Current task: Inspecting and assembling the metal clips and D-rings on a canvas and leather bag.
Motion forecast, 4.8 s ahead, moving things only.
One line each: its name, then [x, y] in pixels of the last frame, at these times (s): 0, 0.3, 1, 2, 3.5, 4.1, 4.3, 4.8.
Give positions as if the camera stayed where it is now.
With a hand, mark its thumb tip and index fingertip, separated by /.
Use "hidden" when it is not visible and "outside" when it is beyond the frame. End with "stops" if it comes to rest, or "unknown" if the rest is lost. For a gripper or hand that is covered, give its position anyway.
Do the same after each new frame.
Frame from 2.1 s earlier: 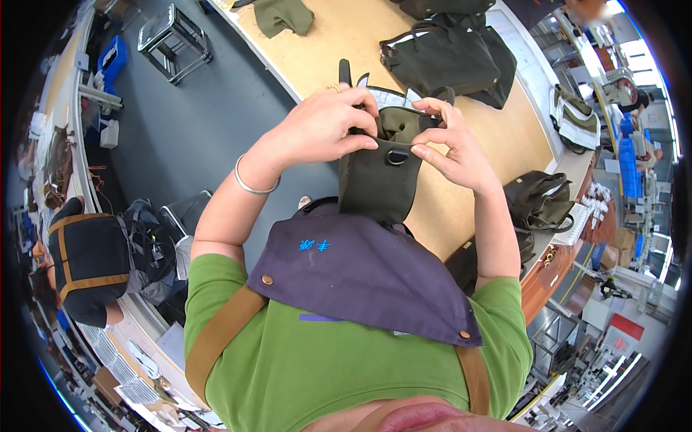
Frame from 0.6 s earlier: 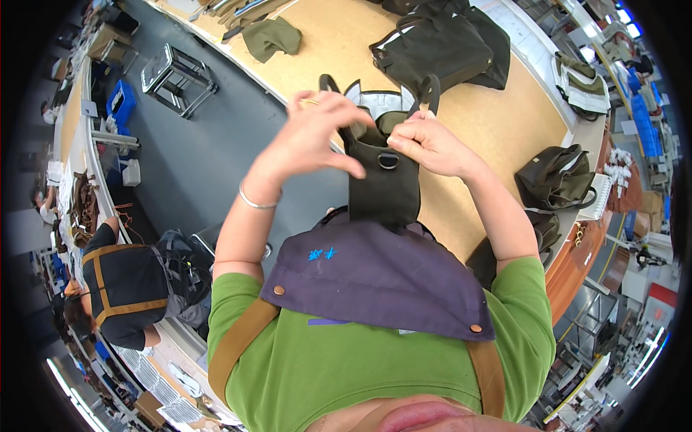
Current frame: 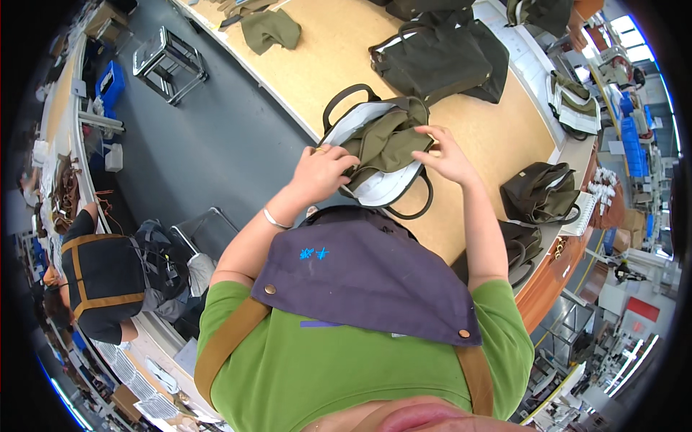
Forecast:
olive canvas tote bag with D-rings and exposed green lining: [378, 151] [382, 149] [387, 148] [388, 146] [372, 175] stops
left hand: [344, 182]/[354, 162] [366, 184]/[372, 176] [371, 193]/[365, 181] [372, 161]/[372, 153] [382, 161]/[373, 151] [386, 157]/[371, 155] stops
right hand: [421, 155]/[419, 130] [407, 140]/[401, 121] [407, 167]/[409, 158] [401, 178]/[405, 172] [401, 143]/[394, 144] [405, 144]/[394, 145] [405, 144]/[394, 144] [402, 149]/[395, 147]

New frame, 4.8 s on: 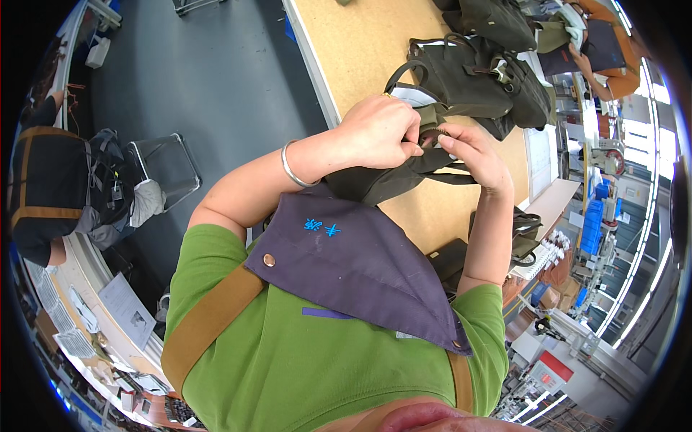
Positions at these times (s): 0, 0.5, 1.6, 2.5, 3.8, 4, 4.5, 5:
left hand: [412, 152]/[401, 143] [408, 155]/[403, 143] [402, 159]/[400, 144] [420, 143]/[419, 139] [436, 122]/[438, 120] [433, 122]/[437, 119] [430, 125]/[435, 122] [431, 126]/[433, 122]
right hand: [433, 149]/[425, 144] [425, 158]/[423, 148] [415, 155]/[417, 147] [432, 145]/[433, 130] [438, 136]/[446, 137] [438, 135]/[445, 136] [433, 135]/[442, 137] [436, 133]/[453, 117]

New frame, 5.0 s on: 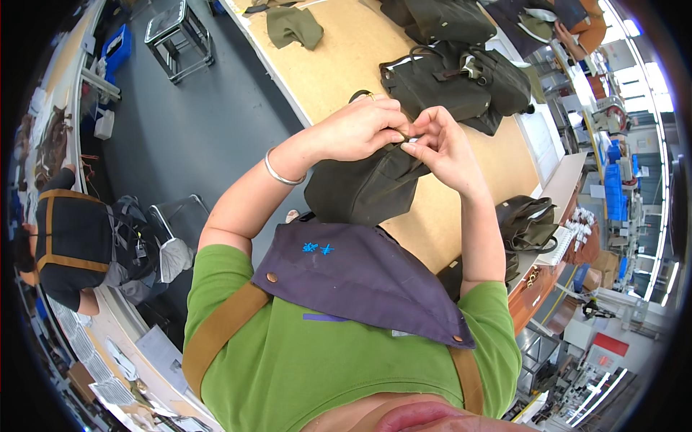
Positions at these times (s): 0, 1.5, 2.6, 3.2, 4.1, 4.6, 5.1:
olive canvas tote bag with D-rings and exposed green lining: [365, 175] [366, 186] [378, 175] [380, 176] [383, 174] [390, 135] [393, 132]
left hand: [398, 140]/[400, 136] [416, 166]/[406, 164] [404, 124]/[402, 121] [427, 126]/[422, 134] [320, 130]/[343, 131] [378, 174]/[377, 156] [380, 152]/[388, 151]
right hand: [406, 145]/[418, 125] [422, 156]/[447, 145] [427, 135]/[434, 125] [429, 140]/[437, 123] [421, 171]/[425, 163] [426, 177]/[428, 173] [390, 174]/[399, 160]

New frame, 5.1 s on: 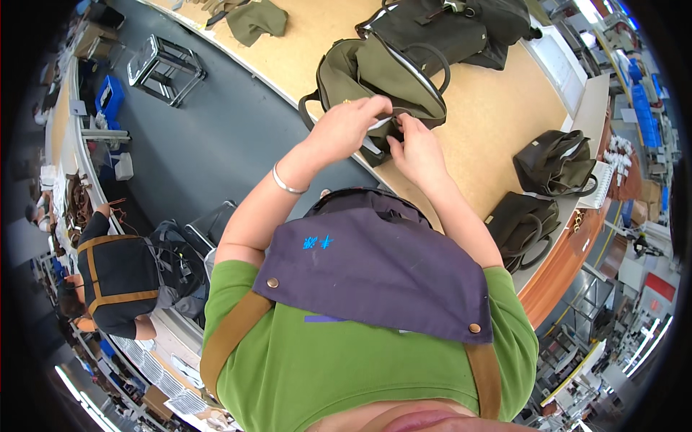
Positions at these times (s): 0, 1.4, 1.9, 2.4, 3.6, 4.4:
olive canvas tote bag with D-rings and exposed green lining: [381, 95] [376, 143] [379, 145] [379, 146] [376, 141] [372, 142]
left hand: [371, 120]/[379, 117] [364, 135]/[360, 120] [363, 142]/[353, 124] [363, 142]/[352, 125] [357, 122]/[350, 114] [363, 109]/[350, 108]
right hand: [392, 139]/[398, 122] [392, 131]/[388, 126] [394, 135]/[386, 131] [394, 136]/[385, 134] [391, 111]/[390, 110] [381, 110]/[377, 108]

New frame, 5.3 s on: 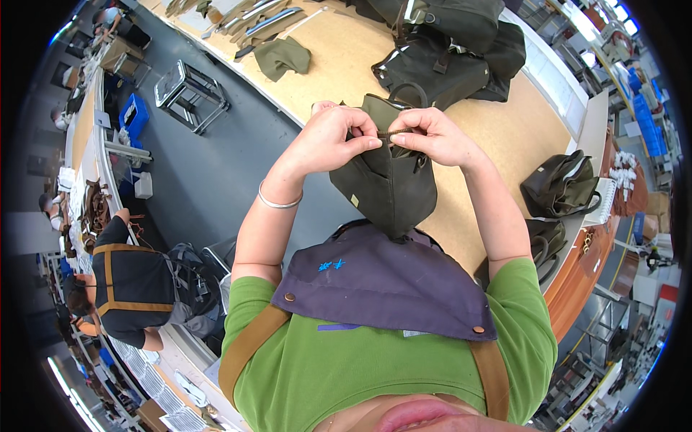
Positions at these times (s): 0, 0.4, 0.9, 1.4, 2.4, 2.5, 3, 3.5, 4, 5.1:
olive canvas tote bag with D-rings and exposed green lining: [387, 171] [388, 170] [389, 170] [390, 168] [400, 180] [399, 181] [397, 178] [391, 178] [391, 179] [401, 144]
left hand: [374, 142]/[366, 141] [376, 142]/[365, 142] [374, 147]/[372, 141] [371, 150]/[370, 145] [374, 143]/[384, 128] [383, 153]/[392, 140] [388, 157]/[386, 149] [376, 154]/[378, 149] [378, 157]/[376, 155] [351, 168]/[343, 144]
right hand: [393, 141]/[391, 142] [394, 142]/[393, 141] [395, 147]/[401, 128] [382, 165]/[388, 162] [404, 176]/[412, 153] [407, 169]/[412, 152] [412, 146]/[410, 144] [415, 160]/[409, 152] [408, 158]/[406, 154] [457, 149]/[473, 136]

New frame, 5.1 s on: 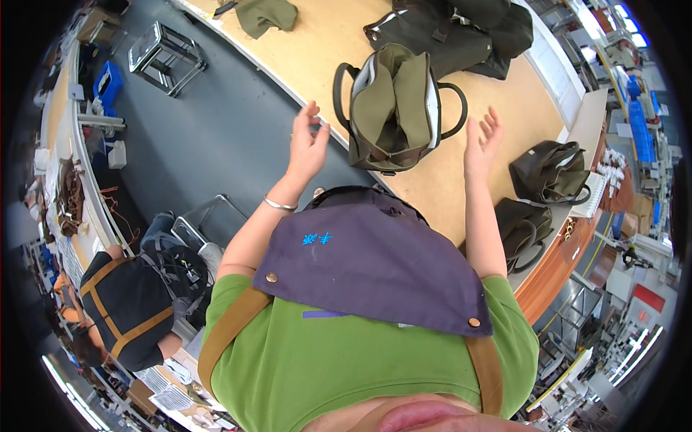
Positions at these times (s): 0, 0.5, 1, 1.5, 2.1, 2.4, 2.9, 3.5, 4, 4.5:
olive canvas tote bag with D-rings and exposed green lining: [394, 110] [464, 120] [532, 148] [525, 131] [533, 143] [492, 144] [527, 161] [539, 143] [544, 144] hidden
dark olive canvas bag with leather straps: [430, 39] [430, 39] [430, 39] [430, 39] [430, 39] [430, 39] [430, 39] [430, 39] [430, 39] [444, 53]
left hand: [336, 133]/[329, 106] [369, 164]/[375, 142] [357, 177]/[360, 171] [352, 179]/[354, 174] [352, 175]/[354, 171] [420, 149]/[419, 128] [521, 148]/[534, 138] [531, 182]/[531, 147] [472, 187]/[474, 163] [375, 189]/[373, 181]
right hand: [454, 122]/[472, 110] [495, 117]/[502, 106] [556, 141]/[555, 145] [559, 154]/[564, 144] [561, 167]/[566, 165] [538, 168]/[539, 156] [564, 187]/[564, 175] [567, 174]/[573, 169] [427, 76]/[432, 50] [447, 54]/[455, 53]

